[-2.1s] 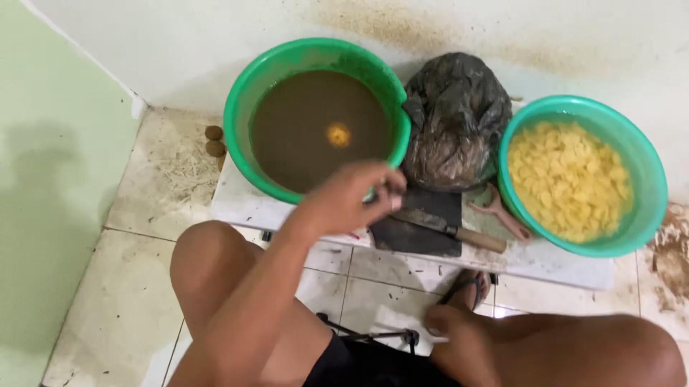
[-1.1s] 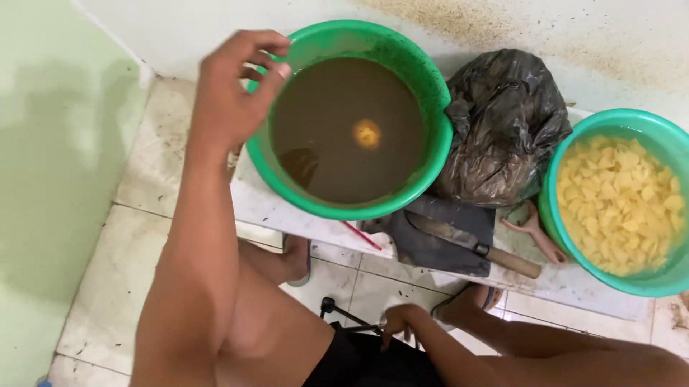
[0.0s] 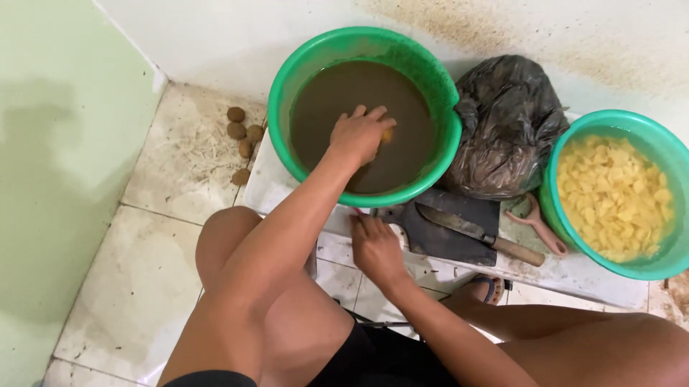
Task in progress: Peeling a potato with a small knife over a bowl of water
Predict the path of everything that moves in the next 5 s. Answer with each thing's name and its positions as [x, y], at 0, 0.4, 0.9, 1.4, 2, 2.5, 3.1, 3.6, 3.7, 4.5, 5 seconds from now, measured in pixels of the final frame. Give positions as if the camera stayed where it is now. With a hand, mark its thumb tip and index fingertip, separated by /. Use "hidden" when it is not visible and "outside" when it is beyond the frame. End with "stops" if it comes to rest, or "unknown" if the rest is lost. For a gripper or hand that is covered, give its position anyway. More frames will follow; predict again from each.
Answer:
small yellow potato: [385, 133] [385, 137] [374, 126] [355, 132] [372, 133] [370, 132] [395, 144] [409, 150] stops
pink toothbrush: [356, 212] [355, 213] [353, 214] [476, 192] [413, 144] [434, 142] [429, 157] [435, 156] [431, 156] [431, 158] [437, 151]
left hand: [367, 150]/[391, 124] [371, 151]/[385, 123] [376, 144]/[371, 118] [371, 150]/[355, 127] [385, 151]/[368, 117] [384, 154]/[378, 116] [410, 164]/[399, 119] [417, 171]/[409, 126] [416, 171]/[408, 127] [420, 168]/[407, 133] [422, 167]/[414, 134]
right hand: [356, 233]/[356, 222] [360, 220]/[361, 212] [370, 232]/[368, 225] [492, 214]/[495, 208] [431, 139]/[431, 140] [456, 157]/[459, 151] [444, 169]/[441, 162] [449, 171]/[444, 161] stops

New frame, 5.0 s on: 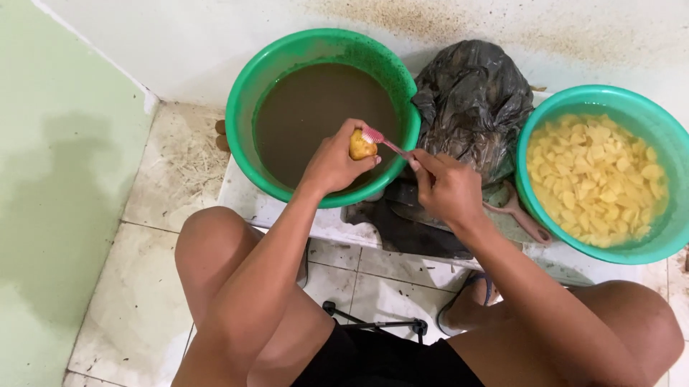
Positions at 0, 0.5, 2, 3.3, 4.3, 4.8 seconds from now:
small yellow potato: [362, 145] [365, 142] [362, 138] [360, 134] [326, 140] [350, 144]
left hand: [379, 165]/[368, 132] [379, 163]/[365, 130] [380, 158]/[363, 125] [376, 156]/[359, 122] [341, 157]/[332, 128] [368, 160]/[358, 131]
right hand: [408, 170]/[405, 160] [407, 167]/[406, 159] [406, 170]/[407, 163] [413, 159]/[417, 157] [408, 138]/[413, 135] [398, 166]/[396, 157]

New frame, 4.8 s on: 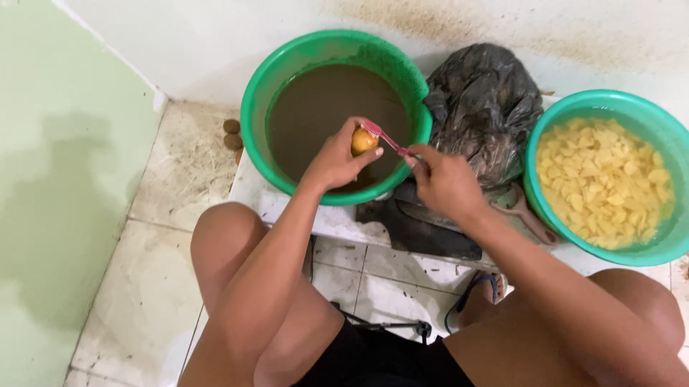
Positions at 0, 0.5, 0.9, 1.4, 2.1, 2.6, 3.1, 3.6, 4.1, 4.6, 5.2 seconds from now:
small yellow potato: [364, 141] [373, 141] [374, 143] [369, 136] [367, 138] [372, 136] [374, 136] [375, 141] [374, 135] [347, 124] [349, 128]
pink toothbrush: [394, 145] [396, 148] [396, 147] [392, 146] [393, 149] [396, 146] [398, 145] [396, 143] [395, 138] [390, 142] [406, 129]
left hand: [382, 157]/[373, 128] [389, 152]/[375, 131] [387, 147]/[373, 128] [385, 147]/[371, 129] [385, 149]/[372, 133] [389, 147]/[374, 129] [389, 145]/[375, 127] [389, 147]/[373, 127] [387, 144]/[372, 122] [362, 137]/[345, 110] [368, 143]/[350, 115]
right hand: [410, 164]/[409, 154] [412, 169]/[405, 158] [410, 163]/[407, 152] [408, 163]/[405, 155] [411, 168]/[406, 157] [409, 167]/[411, 153] [414, 170]/[412, 154] [412, 170]/[412, 152] [408, 163]/[410, 146] [399, 154]/[406, 147] [420, 139]/[429, 141]

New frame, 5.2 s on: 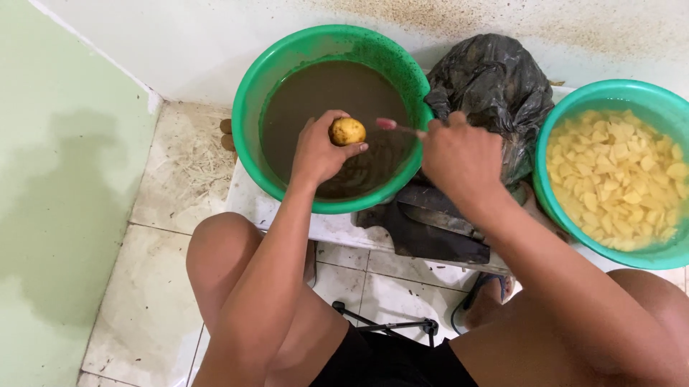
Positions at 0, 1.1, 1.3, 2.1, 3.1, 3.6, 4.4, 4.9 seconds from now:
small yellow potato: [348, 131] [363, 136] [364, 137] [369, 138] [371, 145] [371, 145] [359, 131] [362, 135]
pink toothbrush: [407, 130] [387, 143] [387, 142] [390, 142] [390, 146] [388, 144] [385, 165] [392, 141]
left hand: [368, 146]/[348, 117] [382, 151]/[363, 131] [380, 147]/[362, 132] [381, 149]/[364, 131] [380, 159]/[365, 135] [379, 159]/[366, 137] [368, 148]/[359, 117] [370, 149]/[362, 120]
right hand: [423, 141]/[433, 142] [400, 158]/[414, 170] [401, 159]/[415, 170] [402, 162]/[417, 172] [402, 163]/[417, 174] [401, 160]/[415, 172] [395, 167]/[405, 170] [417, 160]/[415, 149]

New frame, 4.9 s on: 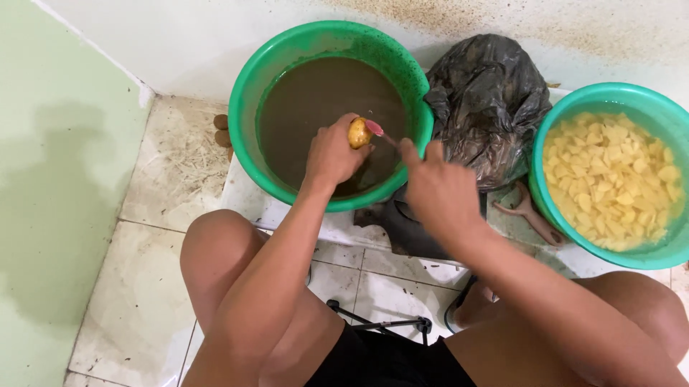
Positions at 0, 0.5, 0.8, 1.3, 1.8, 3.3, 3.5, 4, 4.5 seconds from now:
pink toothbrush: [390, 140] [382, 138] [388, 137] [391, 136] [389, 136] [384, 136] [383, 136] [379, 143] [374, 148]
left hand: [367, 147]/[359, 118] [378, 147]/[367, 120] [380, 151]/[369, 121] [381, 150]/[371, 121] [379, 147]/[362, 126] [378, 146]/[361, 120] [381, 150]/[366, 126] [382, 154]/[367, 132] [380, 154]/[363, 132]
right hand: [415, 159]/[413, 148] [410, 182]/[400, 148] [415, 182]/[402, 145] [416, 183]/[405, 148] [418, 183]/[406, 147] [410, 166]/[399, 150] [410, 181]/[393, 150] [407, 185]/[389, 153] [400, 193]/[386, 157]

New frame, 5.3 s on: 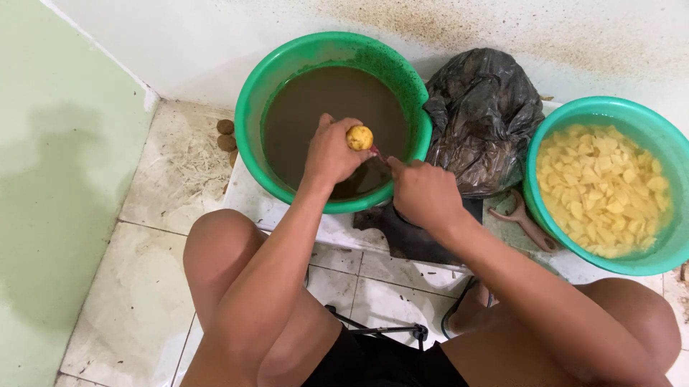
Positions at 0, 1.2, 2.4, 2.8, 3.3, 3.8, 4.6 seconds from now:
small yellow potato: [360, 138] [364, 140] [364, 146] [355, 140] [353, 140] [351, 134] [372, 148]
pink toothbrush: [382, 159] [383, 147] [380, 143] [374, 151] [370, 150] [379, 161] [384, 142]
left hand: [370, 156]/[360, 131] [378, 153]/[368, 132] [366, 159]/[364, 128] [371, 157]/[359, 135] [368, 154]/[353, 140] [357, 153]/[347, 125] [377, 159]/[364, 140]
right hand: [407, 179]/[393, 160] [408, 189]/[393, 158] [406, 191]/[389, 158] [406, 190]/[386, 161] [401, 193]/[381, 159] [397, 175]/[395, 177] [407, 184]/[393, 154]

